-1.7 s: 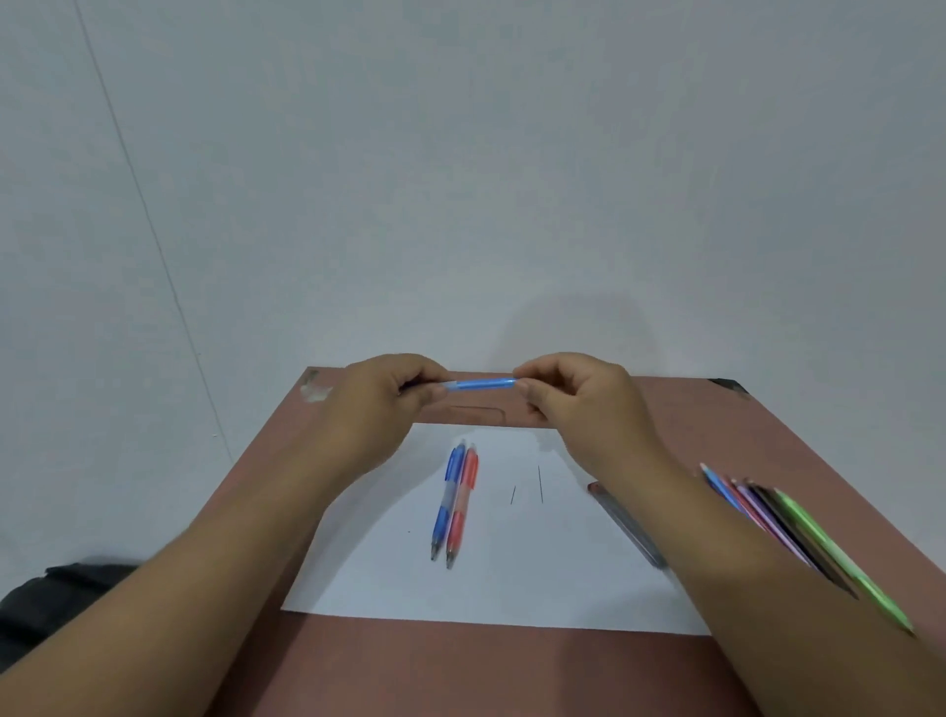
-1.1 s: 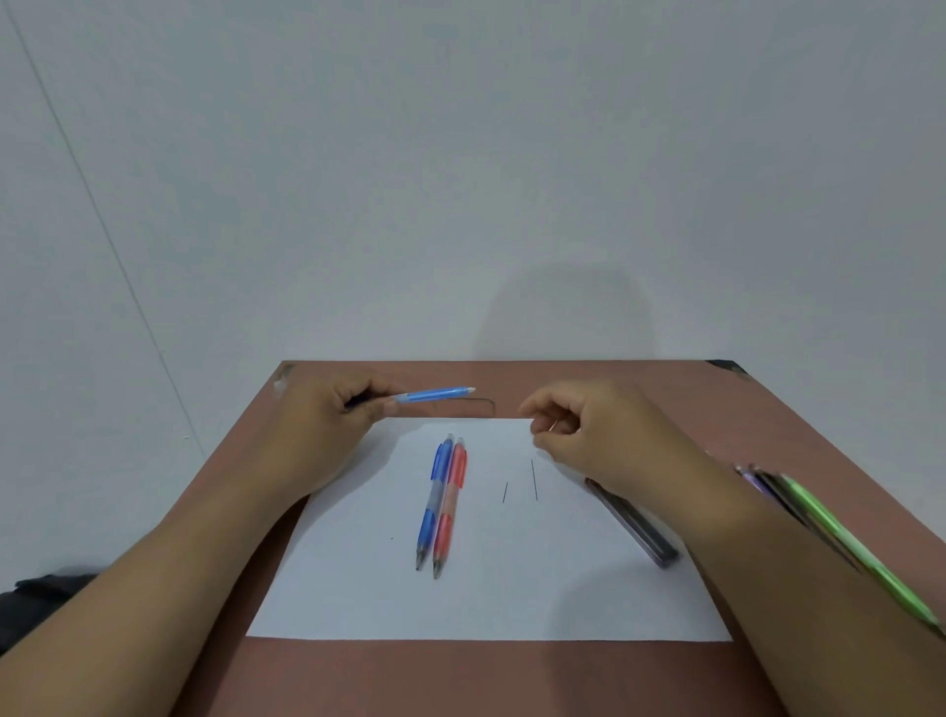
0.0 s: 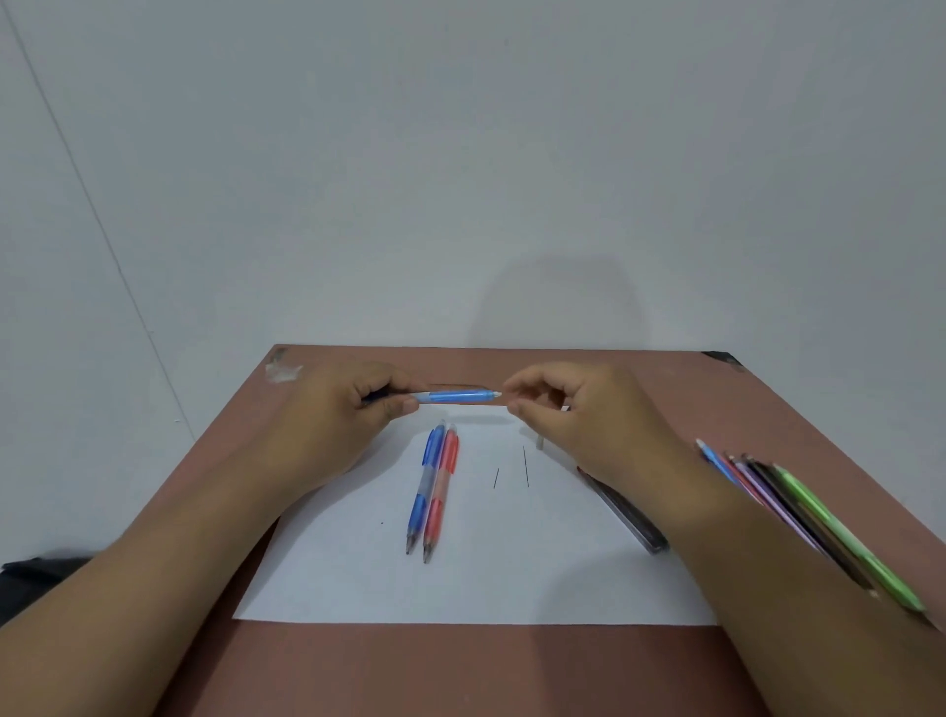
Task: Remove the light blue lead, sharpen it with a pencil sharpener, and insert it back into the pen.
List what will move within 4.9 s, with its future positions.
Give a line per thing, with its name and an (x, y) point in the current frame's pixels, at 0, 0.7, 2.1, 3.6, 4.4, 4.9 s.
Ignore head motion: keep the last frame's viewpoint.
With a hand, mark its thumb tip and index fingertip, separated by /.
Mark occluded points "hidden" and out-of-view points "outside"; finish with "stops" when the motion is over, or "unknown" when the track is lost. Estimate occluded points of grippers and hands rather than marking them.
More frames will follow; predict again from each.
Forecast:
light blue mechanical pencil: (436, 398) (432, 392) (470, 389) (479, 414) hidden hidden
lead refill case with red lid: (625, 512) (625, 512) (625, 512) (623, 507) (535, 470) (520, 462)
small white pencil eraser: (500, 395) hidden (545, 468) stops
left hand: (409, 398)/(426, 400) (409, 394)/(424, 383) (424, 396)/(439, 384) (434, 403)/(449, 401) (503, 420)/(510, 399) (493, 400)/(506, 392)
right hand: (516, 402)/(504, 398) (559, 439)/(555, 448) (540, 383)/(529, 380) (577, 488)/(587, 452) (511, 444)/(566, 411) (497, 440)/(548, 416)

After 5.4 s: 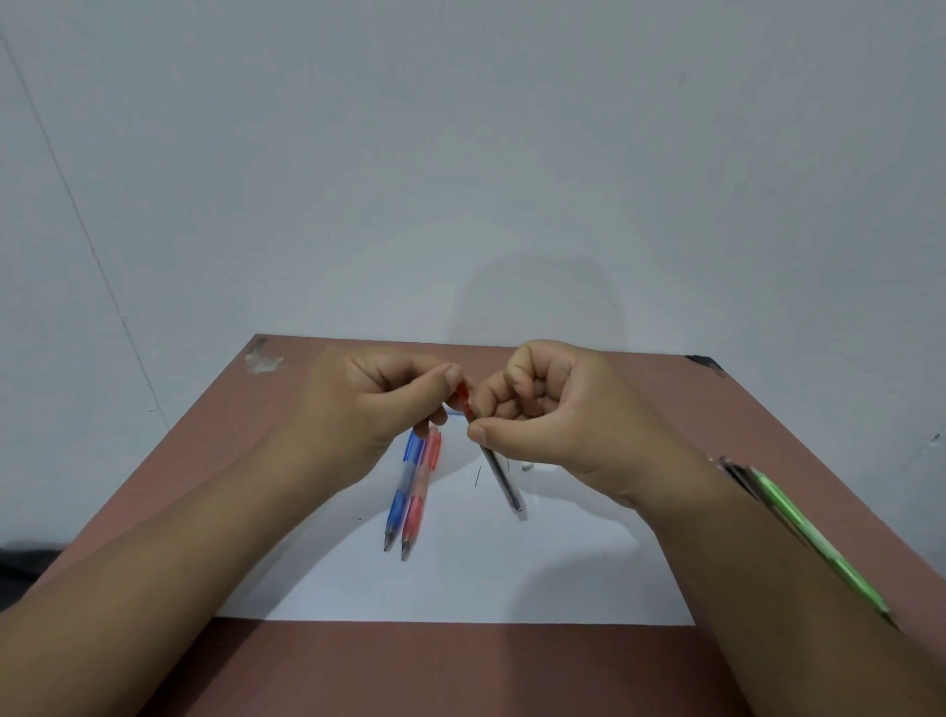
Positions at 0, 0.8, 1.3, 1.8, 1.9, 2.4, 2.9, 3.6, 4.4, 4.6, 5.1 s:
lead refill case with red lid: (494, 457) (476, 391) (508, 377) (503, 387) (504, 387) (507, 378) (506, 381) (501, 380) (549, 353) (530, 345) (519, 381)
left hand: (462, 374)/(471, 389) (437, 343)/(447, 337) (466, 396)/(473, 383) (464, 413)/(476, 400) (463, 414)/(475, 400) (426, 353)/(480, 415) (437, 372)/(477, 410) (465, 403)/(470, 416) (392, 384)/(402, 395) (387, 383)/(398, 393) (389, 376)/(400, 388)
right hand: (477, 437)/(531, 404) (463, 413)/(453, 377) (543, 375)/(499, 363) (519, 396)/(481, 374) (516, 401)/(480, 379) (523, 384)/(485, 350) (519, 386)/(487, 335) (516, 386)/(486, 338) (537, 362)/(516, 339) (523, 354)/(522, 336) (491, 380)/(523, 333)

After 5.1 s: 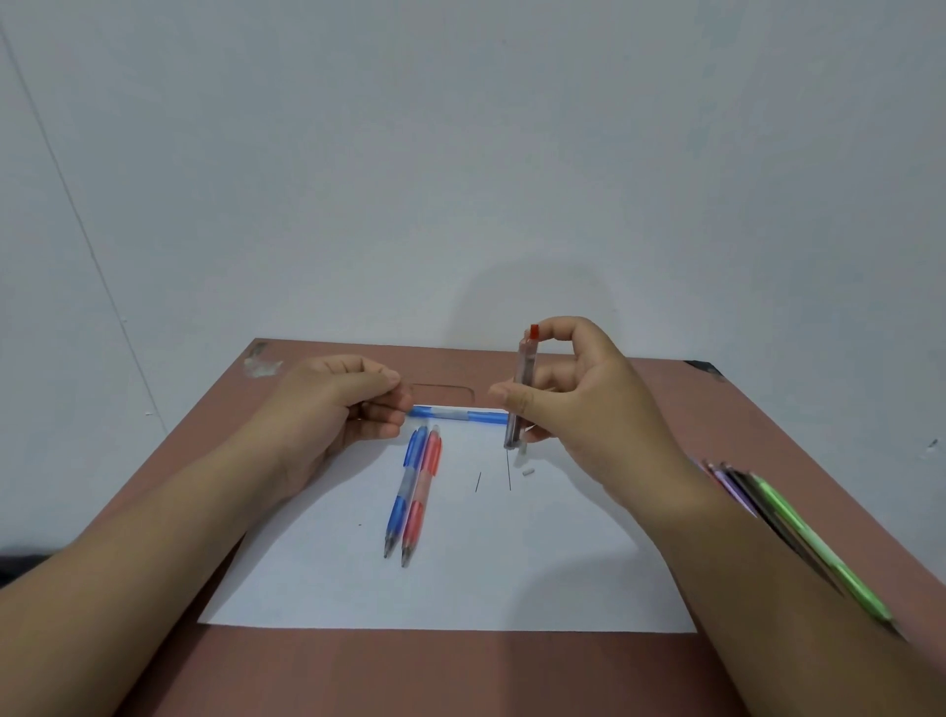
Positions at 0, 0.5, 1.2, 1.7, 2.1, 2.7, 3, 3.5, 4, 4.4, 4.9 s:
light blue mechanical pencil: (460, 414) (460, 414) (460, 414) (460, 414) (460, 414) (444, 412) (435, 392) (430, 354) (424, 372) stops
lead refill case with red lid: (522, 387) (526, 399) (599, 476) hidden hidden hidden (600, 492) stops
thin pencil lead: hidden hidden hidden hidden hidden hidden hidden (503, 351) (470, 366) (462, 374) (461, 380)
left hand: (389, 381)/(400, 393) (392, 379)/(403, 395) (417, 386)/(419, 400) (465, 415)/(471, 414) (445, 401)/(451, 388) (396, 400)/(405, 415) (384, 380)/(400, 393) (404, 377)/(425, 376) (425, 391)/(431, 379) stops
right hand: (492, 385)/(524, 338) (497, 387)/(516, 348) (558, 461)/(560, 424) (473, 418)/(465, 414) (510, 393)/(496, 403) (518, 383)/(499, 386) (523, 374)/(508, 374) (539, 334)/(539, 328) (518, 360)/(514, 344) (500, 375)/(501, 348) (489, 383)/(493, 358)

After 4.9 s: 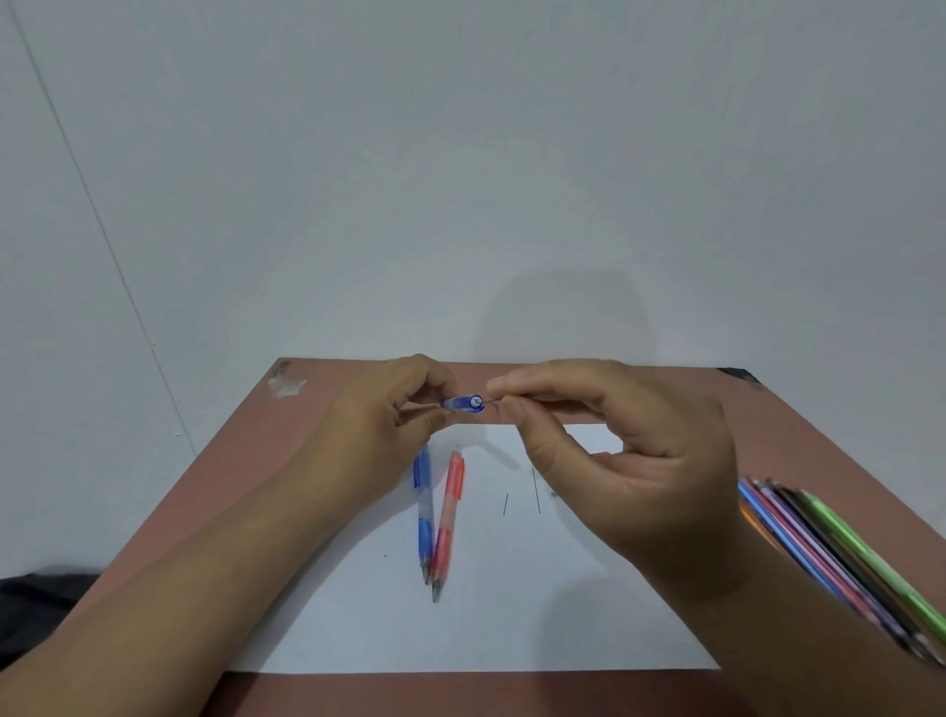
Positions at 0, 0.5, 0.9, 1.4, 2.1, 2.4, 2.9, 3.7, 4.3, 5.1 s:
light blue mechanical pencil: (449, 404) (450, 405) (457, 408) (456, 400) (447, 385) (451, 391) (462, 417) (468, 422) (466, 416) (458, 410)
small clear pencil cap: (551, 464) (551, 464) (551, 464) (551, 464) (551, 464) (551, 464) (551, 464) (551, 464) (551, 464) (521, 384)
small white pencil eraser: (558, 492) (558, 492) (558, 492) (558, 492) (558, 492) (546, 457) (521, 379) (505, 391) stops
left hand: (449, 410)/(455, 401) (455, 412)/(457, 399) (456, 416)/(460, 405) (452, 411)/(456, 403) (450, 394)/(454, 394) (446, 401)/(461, 393) (466, 418)/(476, 412) (473, 427)/(487, 417) (466, 427)/(479, 412) (460, 426)/(473, 409)
right hand: (519, 403)/(521, 377) (515, 404)/(515, 376) (518, 390)/(511, 374) (543, 383)/(526, 375) (561, 474)/(550, 475) (568, 478)/(564, 494) (527, 388)/(508, 361) (507, 406)/(496, 390) (564, 404)/(549, 407) (538, 383)/(527, 377)

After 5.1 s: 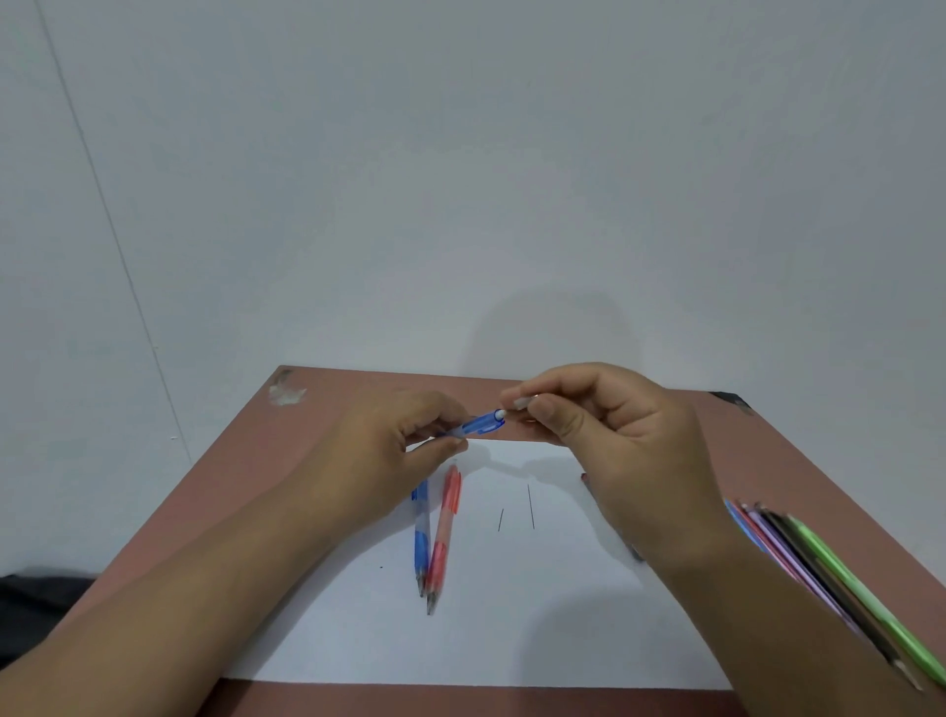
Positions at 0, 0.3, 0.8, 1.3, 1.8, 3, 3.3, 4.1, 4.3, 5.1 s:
light blue mechanical pencil: (464, 429) (465, 429) (470, 429) (478, 422) (552, 444) (612, 430) stops
small clear pencil cap: (522, 404) (513, 410) (516, 415) hidden hidden (689, 383) (690, 382) (690, 379) stops
left hand: (459, 441)/(472, 425) (460, 443)/(476, 426) (456, 444)/(471, 425) (460, 442)/(469, 423) (521, 442)/(539, 461) (492, 414)/(546, 483) (491, 410)/(547, 479) (499, 427)/(549, 488) (500, 431)/(550, 489) (505, 437)/(548, 492)
right hand: (538, 403)/(527, 397) (530, 408)/(520, 398) (538, 411)/(520, 403) (533, 406)/(524, 400) (619, 347)/(582, 390) (678, 368)/(670, 394) (677, 374)/(675, 398) (681, 365)/(673, 397) stops

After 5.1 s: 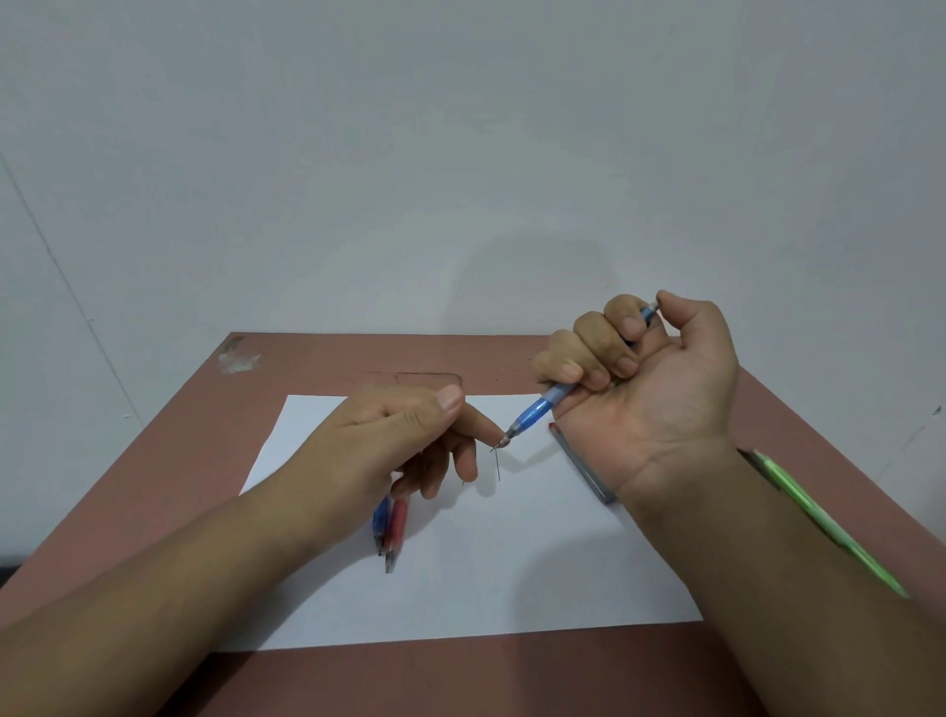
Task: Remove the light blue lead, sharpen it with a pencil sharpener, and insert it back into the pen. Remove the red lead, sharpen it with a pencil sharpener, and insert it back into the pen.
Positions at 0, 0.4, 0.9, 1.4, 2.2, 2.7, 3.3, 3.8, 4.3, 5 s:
light blue mechanical pencil: (576, 377) (578, 376) (579, 376) (579, 377) (582, 384) (577, 390) (570, 391) (559, 379) (521, 341) (834, 478)
small clear pencil cap: (655, 306) (655, 305) (654, 305) (656, 310) hidden hidden hidden (623, 317) (547, 261) (802, 438)
left hand: (456, 384)/(506, 440) (478, 464)/(509, 445) (489, 468)/(513, 435) (485, 462)/(515, 431) (486, 467)/(519, 435) (492, 469)/(516, 443) (499, 462)/(505, 446) (486, 444)/(490, 443) (495, 430)/(493, 430) (806, 533)/(782, 466)
right hand: (644, 298)/(632, 338) (643, 299)/(633, 336) (646, 295)/(632, 335) (647, 300)/(634, 336) (646, 318)/(645, 350) (633, 325)/(633, 351) (625, 327)/(628, 352) (617, 303)/(598, 328) (505, 323)/(489, 328) (847, 477)/(816, 459)

